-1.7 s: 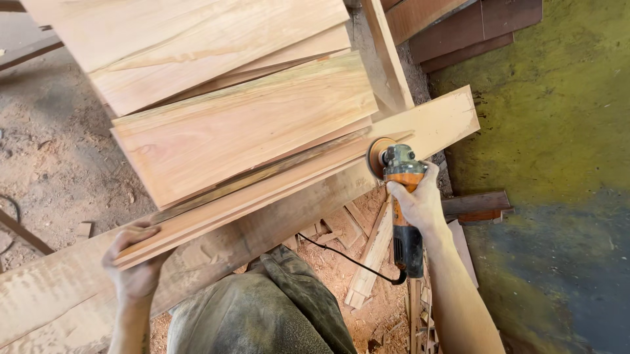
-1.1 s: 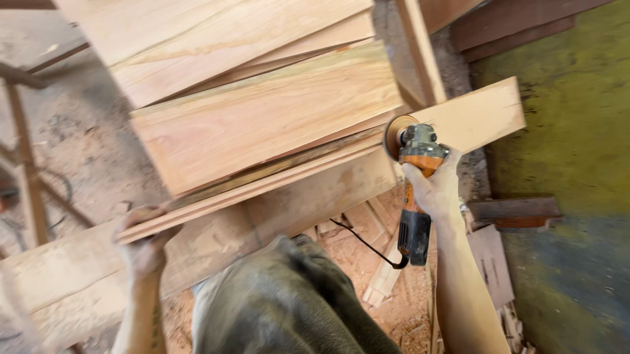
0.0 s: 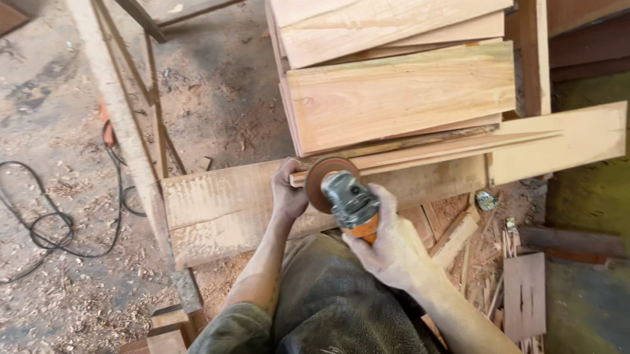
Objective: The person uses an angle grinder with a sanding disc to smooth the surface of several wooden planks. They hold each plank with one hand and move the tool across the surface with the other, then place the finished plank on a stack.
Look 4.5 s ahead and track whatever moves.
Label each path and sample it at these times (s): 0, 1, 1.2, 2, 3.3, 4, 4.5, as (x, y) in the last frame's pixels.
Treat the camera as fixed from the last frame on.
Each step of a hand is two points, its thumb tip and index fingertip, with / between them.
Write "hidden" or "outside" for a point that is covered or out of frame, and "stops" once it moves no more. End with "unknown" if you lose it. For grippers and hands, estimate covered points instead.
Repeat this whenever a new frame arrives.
orange and black angle grinder: (358, 218) (570, 202) (524, 228) (454, 335) (477, 233) (411, 252) (374, 240)
pinkish wooden plank: (423, 157) (412, 161) (424, 168) (353, 200) (393, 182) (387, 190) (387, 194)
left hand: (319, 170)/(309, 167) (311, 188)/(302, 173) (322, 217)/(322, 187) (302, 247)/(319, 218) (310, 219)/(277, 219) (304, 234)/(290, 211) (315, 246)/(299, 221)
right hand: (353, 236)/(376, 185) (578, 179)/(608, 183) (538, 206)/(560, 213) (470, 318)/(485, 333) (473, 218)/(499, 206) (399, 241)/(432, 221) (361, 235)/(390, 207)

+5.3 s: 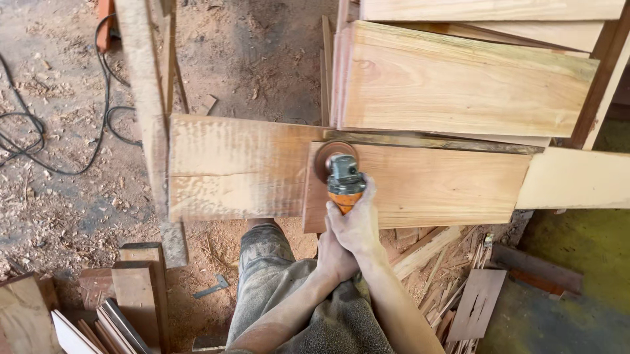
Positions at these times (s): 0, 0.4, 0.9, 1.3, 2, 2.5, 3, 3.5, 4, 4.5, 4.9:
orange and black angle grinder: (345, 202) (428, 204) (491, 199) (500, 193) (367, 195) (379, 202) (323, 212) (439, 203) (501, 195) (437, 198) (357, 202)
pinkish wooden plank: (415, 187) (415, 187) (415, 187) (415, 187) (415, 187) (417, 182) (420, 192) (413, 191) (401, 191) (416, 189) (417, 190)
left hand: (373, 241)/(354, 212) (440, 249)/(411, 216) (497, 237)/(468, 208) (494, 229)/(474, 200) (386, 229)/(359, 206) (324, 225)/(291, 211) (316, 231)/(301, 230) (303, 232)/(288, 202) (295, 235)/(266, 196) (304, 236)/(275, 196) (322, 243)/(297, 234)
right hand: (332, 204)/(365, 175) (418, 200)/(453, 187) (482, 192)/(518, 185) (491, 185)/(526, 181) (354, 197)/(385, 170) (362, 199)/(398, 168) (318, 218)/(341, 181) (430, 190)/(469, 178) (499, 181)/(532, 180) (427, 194)/(460, 177) (344, 202)/(379, 173)

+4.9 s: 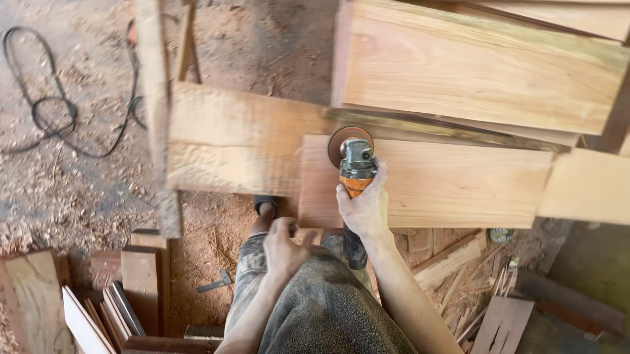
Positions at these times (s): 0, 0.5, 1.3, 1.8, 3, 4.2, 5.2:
orange and black angle grinder: (355, 189) (359, 203) (541, 209) (397, 208) (493, 225) (346, 197) (463, 215)
left hand: (317, 231)/(293, 221) (388, 238)/(369, 214) (542, 242)/(515, 207) (415, 243)/(397, 215) (501, 259)/(479, 220) (374, 230)/(367, 219) (462, 250)/(440, 211)
right hand: (342, 188)/(380, 159) (347, 204)/(381, 172) (530, 194)/(571, 195) (386, 208)/(423, 186) (480, 215)/(521, 209) (336, 204)/(370, 174) (455, 204)/(497, 200)

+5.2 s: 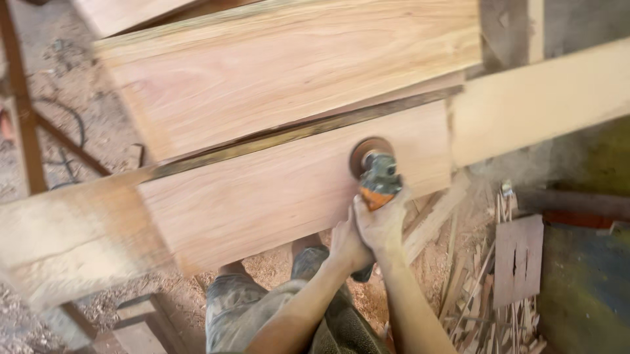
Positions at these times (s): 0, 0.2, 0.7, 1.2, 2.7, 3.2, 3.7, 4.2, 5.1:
orange and black angle grinder: (375, 201) (297, 232) (253, 265) (414, 214) (393, 206) (417, 198) (226, 276) (322, 252) (323, 243)
left hand: (386, 238)/(357, 201) (321, 263)/(298, 237) (288, 288)/(282, 274) (426, 249)/(397, 214) (409, 239)/(380, 204) (418, 242)/(397, 200) (261, 304)/(253, 287) (343, 289)/(337, 255) (343, 281)/(332, 246)
right hand: (359, 194)/(402, 172) (280, 237)/(314, 202) (243, 276)/(265, 233) (399, 204)/(444, 186) (380, 197)/(421, 177) (402, 186)/(450, 177) (210, 289)/(241, 246) (305, 251)/(343, 223) (307, 242)/(348, 216)

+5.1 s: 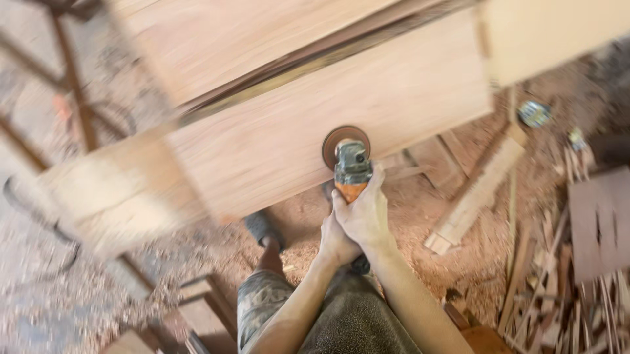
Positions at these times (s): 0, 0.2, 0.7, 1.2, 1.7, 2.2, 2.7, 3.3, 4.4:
orange and black angle grinder: (351, 189) (276, 223) (308, 229) (304, 234) (279, 237) (336, 224) (462, 167) (326, 205) (466, 169)
left hand: (378, 228)/(363, 195) (310, 258)/(298, 236) (329, 274)/(316, 246) (325, 274)/(309, 246) (306, 276)/(299, 255) (365, 261)/(355, 236) (474, 209)/(442, 171) (355, 241)/(341, 215) (474, 211)/(448, 173)
right hand: (334, 187)/(375, 154) (258, 233)/(290, 191) (289, 235)/(326, 204) (282, 242)/(323, 211) (262, 247)/(293, 210) (322, 226)/(356, 194) (448, 151)/(505, 134) (309, 207)/(346, 169) (456, 157)/(507, 139)

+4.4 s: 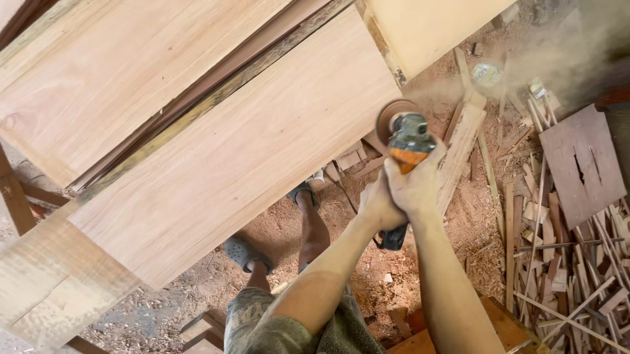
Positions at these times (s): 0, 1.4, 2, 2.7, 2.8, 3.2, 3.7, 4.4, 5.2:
orange and black angle grinder: (404, 165) (339, 202) (414, 204) (361, 278) (358, 270) (373, 231) (379, 248) (378, 266) (382, 257)
pinkish wooden plank: (246, 152) (246, 152) (243, 155) (200, 115) (194, 105) (196, 118) (179, 187) (237, 169) (240, 160)
left hand: (421, 206)/(391, 170) (371, 233)/(350, 205) (249, 229)/(250, 175) (140, 160)/(147, 161) (116, 168)/(124, 167) (112, 188)/(81, 196) (70, 227)/(52, 257) (156, 175)/(155, 184) (181, 278)/(136, 233)
right hand: (387, 156)/(433, 127) (324, 204)/(354, 166) (410, 192)/(453, 180) (358, 264)/(400, 255) (356, 255)/(402, 243) (367, 218)/(415, 204) (385, 230)/(425, 228) (387, 247)/(425, 248) (393, 243)/(421, 240)

